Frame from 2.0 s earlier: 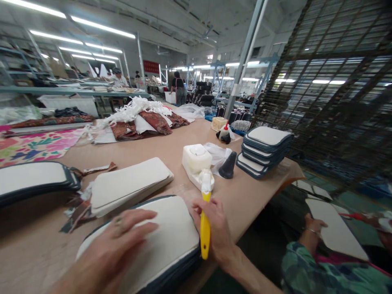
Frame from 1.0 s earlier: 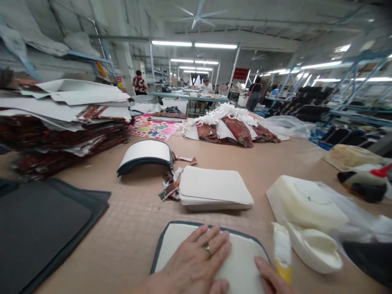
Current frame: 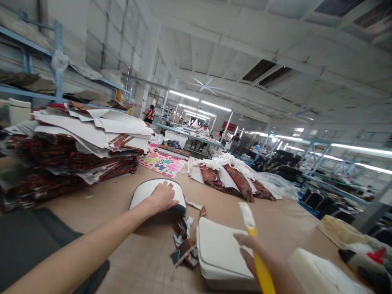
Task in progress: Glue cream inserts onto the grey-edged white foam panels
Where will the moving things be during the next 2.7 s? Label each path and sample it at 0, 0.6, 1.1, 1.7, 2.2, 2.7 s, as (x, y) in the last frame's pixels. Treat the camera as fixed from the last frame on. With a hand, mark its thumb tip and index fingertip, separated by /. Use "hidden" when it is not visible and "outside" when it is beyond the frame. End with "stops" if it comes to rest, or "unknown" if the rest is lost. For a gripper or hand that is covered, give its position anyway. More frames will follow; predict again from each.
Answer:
yellow-handled glue brush: (257, 255) (189, 194) (187, 202) outside outside (259, 224)
grey-edged white foam panel: (157, 194) (157, 196) (155, 205) outside outside outside
left hand: (179, 202)/(174, 197) (162, 184)/(161, 179) (155, 195)/(153, 184) (205, 243)/(197, 239) outside (212, 269)/(225, 265)
right hand: (242, 254)/(238, 245) (180, 194)/(182, 194) (176, 214)/(184, 202) outside outside (249, 217)/(243, 220)

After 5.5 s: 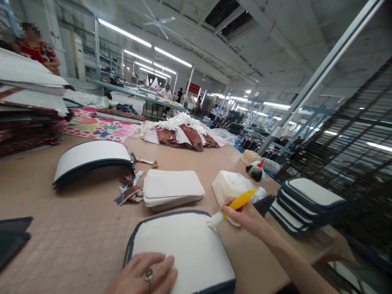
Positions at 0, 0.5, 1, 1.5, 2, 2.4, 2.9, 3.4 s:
yellow-handled glue brush: (232, 207) (167, 264) (234, 255) (268, 252) (222, 187) (199, 184) (203, 175) (258, 189)
cream insert sheet: (174, 185) (174, 185) (174, 185) (174, 185) (174, 185) (172, 183) (174, 177) (208, 201)
right hand: (223, 207)/(223, 210) (151, 281)/(150, 290) (224, 261)/(222, 265) (257, 249)/(255, 252) (214, 184)/(206, 175) (191, 194)/(188, 181) (200, 178)/(193, 171) (236, 189)/(240, 169)

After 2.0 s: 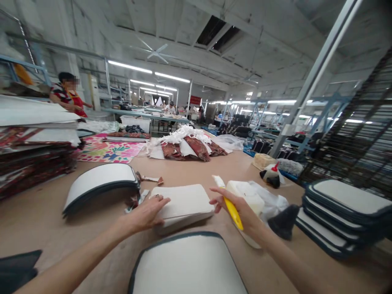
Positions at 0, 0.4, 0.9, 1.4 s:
yellow-handled glue brush: (228, 203) (205, 200) (209, 189) (268, 205)
cream insert sheet: (182, 201) (179, 201) (180, 193) (214, 221)
left hand: (163, 223)/(171, 204) (157, 216)/(163, 214) (155, 202)/(156, 204) (136, 234)/(142, 206)
right hand: (219, 200)/(211, 190) (198, 212)/(194, 197) (207, 193)/(199, 186) (242, 207)/(245, 181)

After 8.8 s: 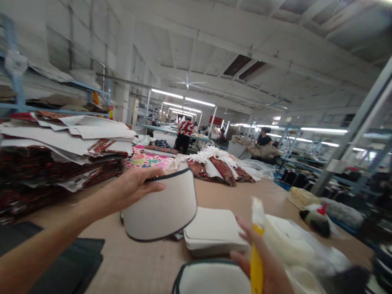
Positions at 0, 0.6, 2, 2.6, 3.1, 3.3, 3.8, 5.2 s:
yellow-handled glue brush: (257, 249) outside (244, 203) (264, 220) (209, 249) (271, 257) outside (235, 223)
grey-edged white foam panel: (160, 205) outside outside stops
left hand: (166, 187)/(165, 185) (209, 277)/(209, 247) (198, 218)/(202, 215) (202, 230)/(211, 221) outside outside (211, 293)/(221, 272) (194, 234)/(200, 228)
right hand: (239, 242)/(246, 211) (293, 286)/(286, 264) (236, 202)/(237, 207) (255, 218)/(256, 223) (202, 251)/(205, 260) (251, 252)/(256, 261) outside (230, 232)/(224, 219)

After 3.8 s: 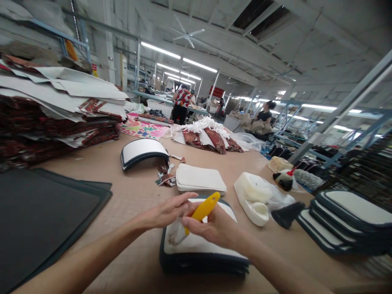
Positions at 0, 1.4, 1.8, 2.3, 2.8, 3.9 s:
yellow-handled glue brush: (195, 218) (216, 175) (217, 172) (257, 160) (281, 206) (260, 203)
cream insert sheet: (200, 178) (197, 174) (197, 171) (212, 154) (231, 222) (211, 221)
left hand: (190, 205)/(199, 197) (183, 182)/(188, 179) (182, 175)/(183, 177) (193, 130)/(191, 134) (178, 223)/(184, 210) (171, 234)/(176, 219)
right hand: (186, 220)/(188, 228) (211, 181)/(208, 173) (214, 180)/(208, 170) (240, 162)/(242, 149) (260, 206)/(265, 189) (244, 207)/(244, 189)

